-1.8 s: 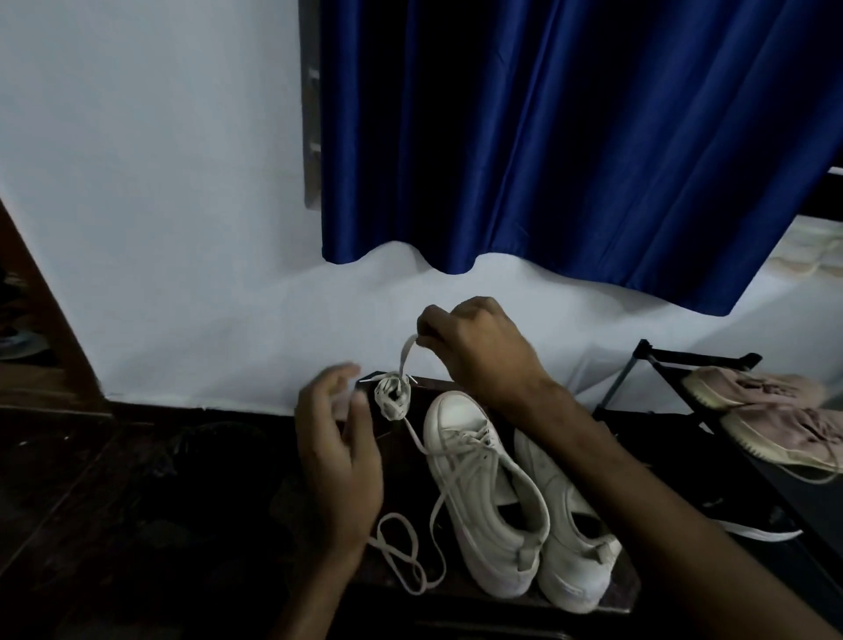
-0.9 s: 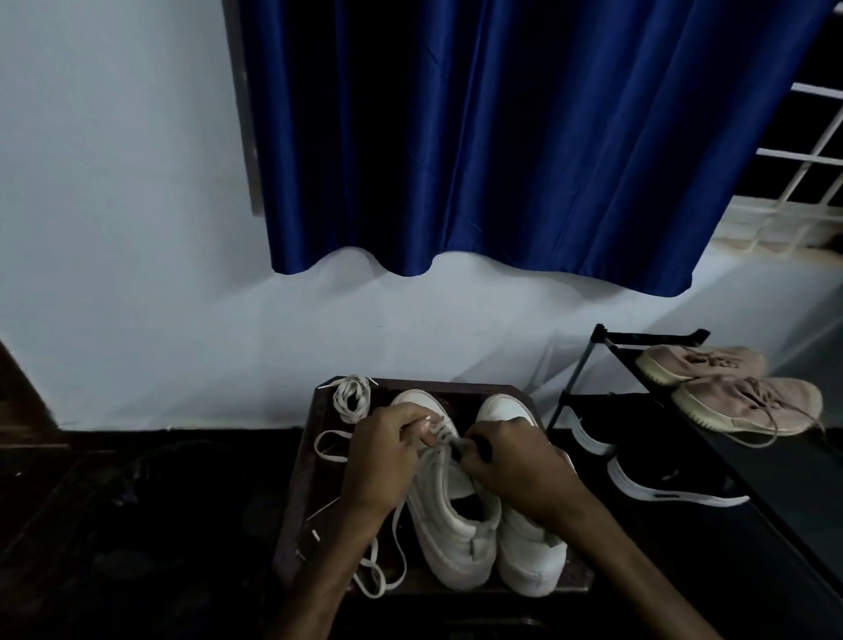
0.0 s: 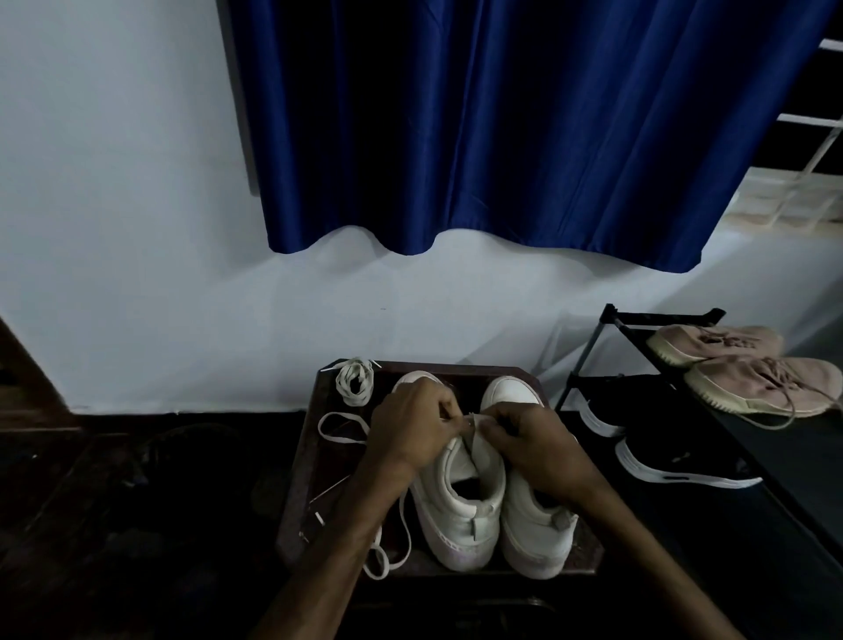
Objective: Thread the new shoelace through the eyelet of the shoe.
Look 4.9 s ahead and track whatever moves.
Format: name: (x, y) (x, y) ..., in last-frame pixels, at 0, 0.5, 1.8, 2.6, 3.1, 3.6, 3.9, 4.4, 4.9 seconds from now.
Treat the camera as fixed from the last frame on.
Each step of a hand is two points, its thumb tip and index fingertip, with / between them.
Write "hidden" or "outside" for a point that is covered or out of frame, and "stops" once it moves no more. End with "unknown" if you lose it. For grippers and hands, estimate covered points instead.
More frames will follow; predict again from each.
white sneaker: (456, 480) (463, 484) (432, 487) (435, 477) (435, 480) stops
loose white shoelace: (395, 508) (372, 442) (452, 441) (464, 443) (464, 452) (458, 453) (437, 433) stops
left hand: (470, 417)/(460, 419) (454, 408)/(448, 401) (448, 448)/(440, 434) (443, 450)/(436, 426) (446, 450)/(436, 428) (449, 459)/(433, 426) (451, 460)/(429, 428) (451, 458)/(428, 428) (455, 451)/(423, 416)
right hand: (481, 422)/(475, 429) (473, 417)/(472, 432) (490, 447)/(488, 428) (502, 454)/(507, 444) (499, 460)/(506, 451) (497, 458)/(497, 446) (435, 437)/(453, 435) (431, 437)/(459, 450) (435, 439)/(472, 451)

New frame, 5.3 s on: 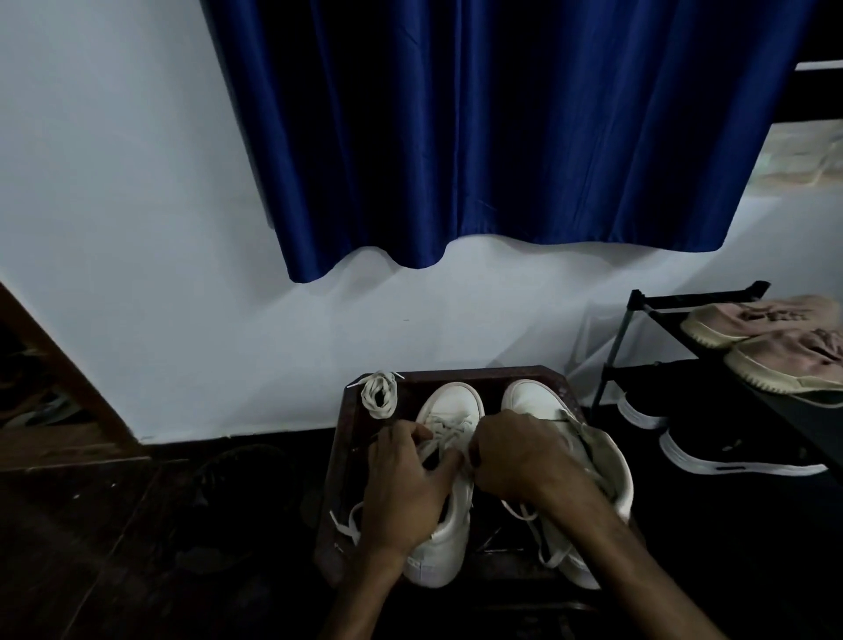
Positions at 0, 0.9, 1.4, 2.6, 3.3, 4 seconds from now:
white sneaker: (443, 488) (455, 485) (459, 504) (463, 493) stops
loose white shoelace: (452, 437) (451, 429) (499, 291) (468, 425) (429, 438) (435, 463)
left hand: (456, 446)/(433, 437) (438, 430)/(424, 419) (524, 285)/(545, 298) (452, 447)/(435, 449) (422, 432)/(433, 444) (390, 492)/(396, 499)
right hand: (466, 450)/(473, 447) (466, 435)/(482, 417) (487, 183)/(470, 150) (477, 386)/(472, 397) (429, 430)/(439, 433) (461, 458)/(461, 445)

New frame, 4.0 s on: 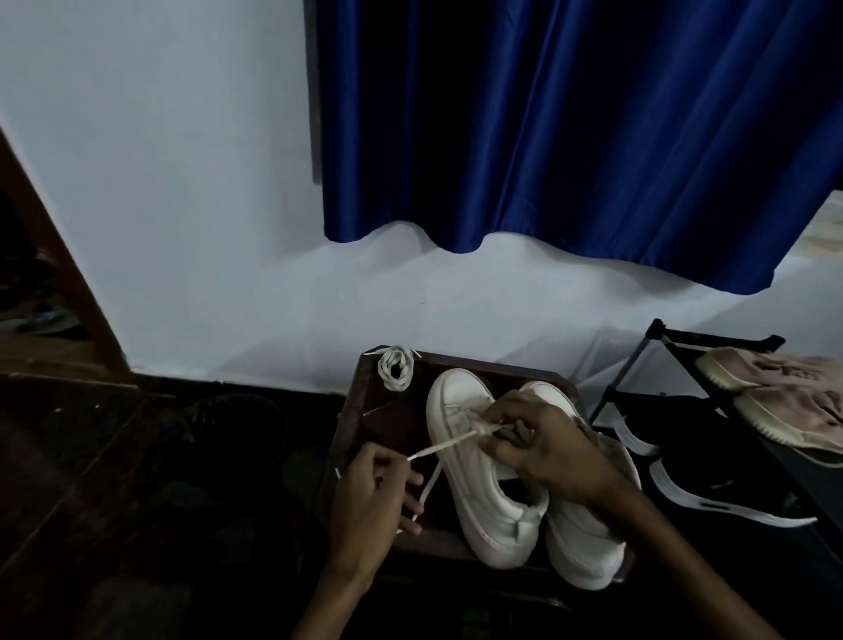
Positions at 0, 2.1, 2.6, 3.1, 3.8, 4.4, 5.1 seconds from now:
white sneaker: (485, 471) (484, 476) (487, 478) (487, 478) (487, 478) (498, 482) (509, 478)
loose white shoelace: (450, 442) (451, 482) (452, 425) (419, 364) (419, 404) (500, 429) (424, 483)
left hand: (402, 461)/(407, 469) (435, 552)/(392, 580) (425, 524)/(382, 544) (409, 403)/(411, 406) (350, 269)/(372, 266) (510, 402)/(512, 422) (511, 414)/(515, 417)
right hand: (479, 442)/(481, 429) (458, 419)/(448, 419) (410, 311)/(404, 319) (412, 211)/(403, 199) (412, 384)/(421, 372) (508, 453)/(516, 438) (522, 437)/(525, 445)

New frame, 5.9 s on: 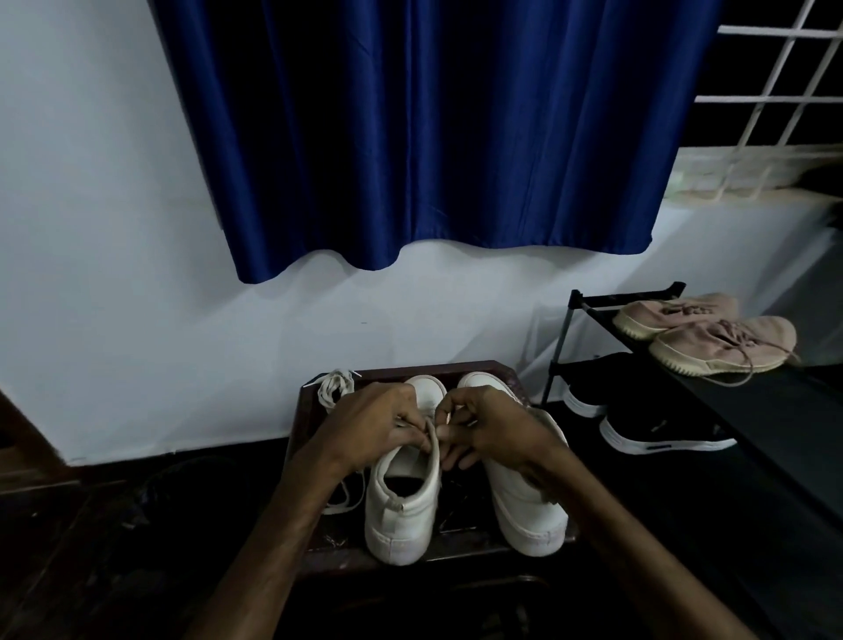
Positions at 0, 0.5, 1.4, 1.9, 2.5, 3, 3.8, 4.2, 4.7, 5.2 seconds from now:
white sneaker: (406, 475) (416, 471) (469, 458) (494, 446) (503, 437) (532, 415) (559, 392) (482, 380) stops
loose white shoelace: (432, 425) (440, 434) (445, 447) (449, 455) (436, 436) (419, 417) (416, 419) (422, 420) (440, 325) (434, 131)
left hand: (440, 443)/(442, 432) (421, 435)/(427, 425) (430, 448)/(422, 435) (434, 450)/(422, 435) (429, 448)/(420, 431) (414, 390)/(411, 388) (397, 419)/(389, 385) (377, 417)/(378, 448) (329, 224)/(372, 200) outside
right hand: (435, 432)/(441, 429) (479, 436)/(475, 440) (438, 425)/(453, 435) (456, 438)/(460, 433) (446, 435)/(447, 426) (436, 429)/(437, 424) (440, 434)/(441, 432) (436, 435)/(443, 437) (448, 228)/(410, 199) outside

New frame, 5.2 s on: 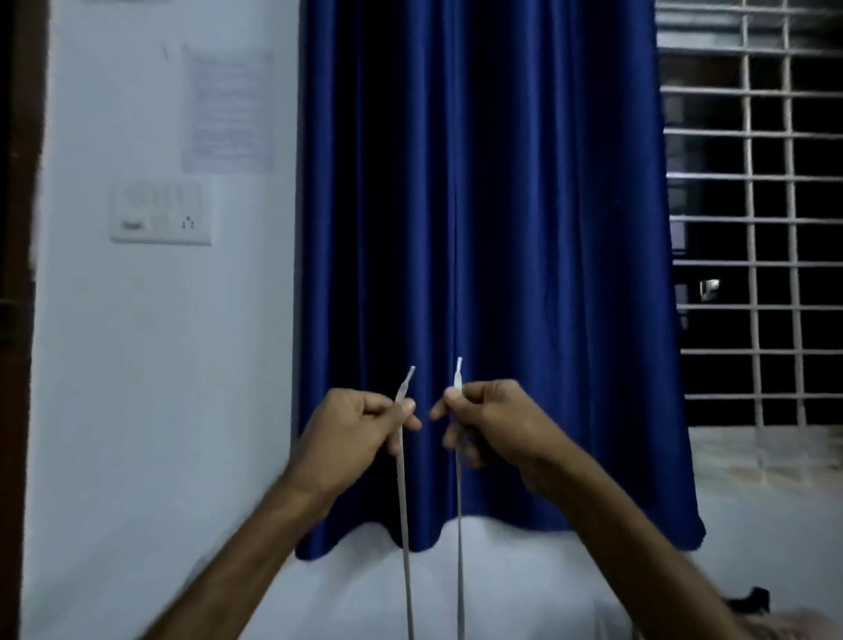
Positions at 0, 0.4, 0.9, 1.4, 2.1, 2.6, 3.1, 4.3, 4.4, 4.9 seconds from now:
loose white shoelace: (458, 508) (425, 480) (435, 505) (441, 504) (446, 525) (444, 512) (442, 550) (467, 615) outside outside
left hand: (409, 398)/(420, 425) (432, 369)/(426, 368) (441, 356)/(439, 354) (445, 354)/(443, 355) (449, 384)/(462, 396) (446, 367)/(456, 376) (455, 474)/(466, 509) (476, 603)/(484, 632) (470, 628)/outside outside
right hand: (448, 389)/(432, 418) (437, 371)/(435, 383) (445, 355)/(445, 359) (439, 369)/(432, 378) (448, 364)/(445, 373) (448, 354)/(437, 361) (489, 393)/(481, 391) (506, 510)/(481, 529) (465, 572)/(453, 585) (448, 618)/outside

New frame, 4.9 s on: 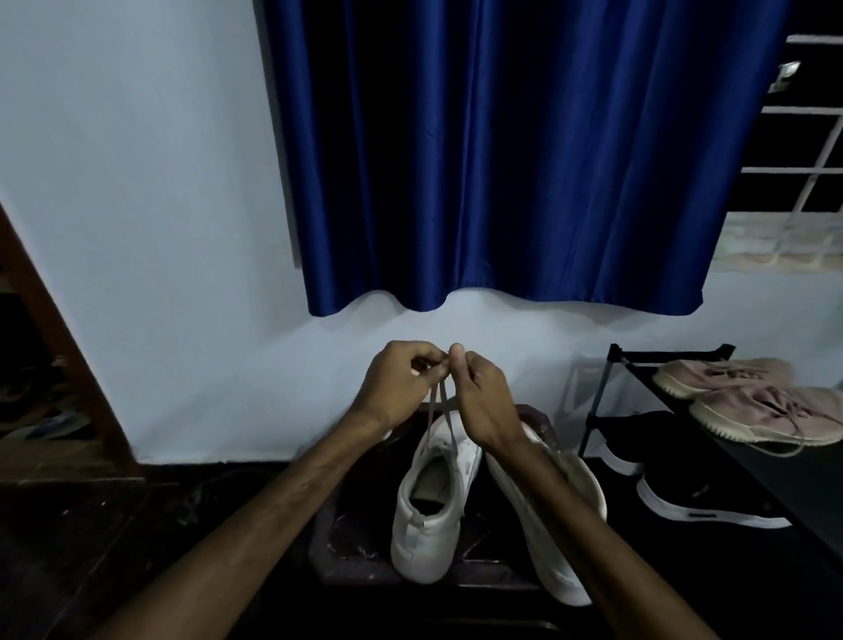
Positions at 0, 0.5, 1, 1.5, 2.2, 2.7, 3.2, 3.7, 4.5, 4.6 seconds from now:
white sneaker: (435, 499) (431, 511) (422, 521) (429, 503) (424, 503) (416, 499) stops
loose white shoelace: (441, 399) (457, 432) (436, 439) (438, 450) (438, 454) (435, 452) (434, 452) (436, 453) stops
left hand: (452, 364)/(452, 367) (442, 455)/(438, 441) (423, 473)/(414, 475) (397, 468)/(417, 476) (422, 465)/(428, 466) (413, 469)/(425, 476) (412, 467)/(423, 477) (416, 467)/(429, 471) (430, 469)/(426, 469) (429, 468)/(423, 466)
right hand: (454, 342)/(440, 379) (455, 352)/(454, 385) (443, 408)/(441, 422) (411, 495)/(413, 496) (462, 496)/(466, 506) (461, 494)/(457, 496) (458, 484)/(444, 488) (446, 492)/(437, 488) (456, 477)/(437, 465) (458, 466)/(465, 445)

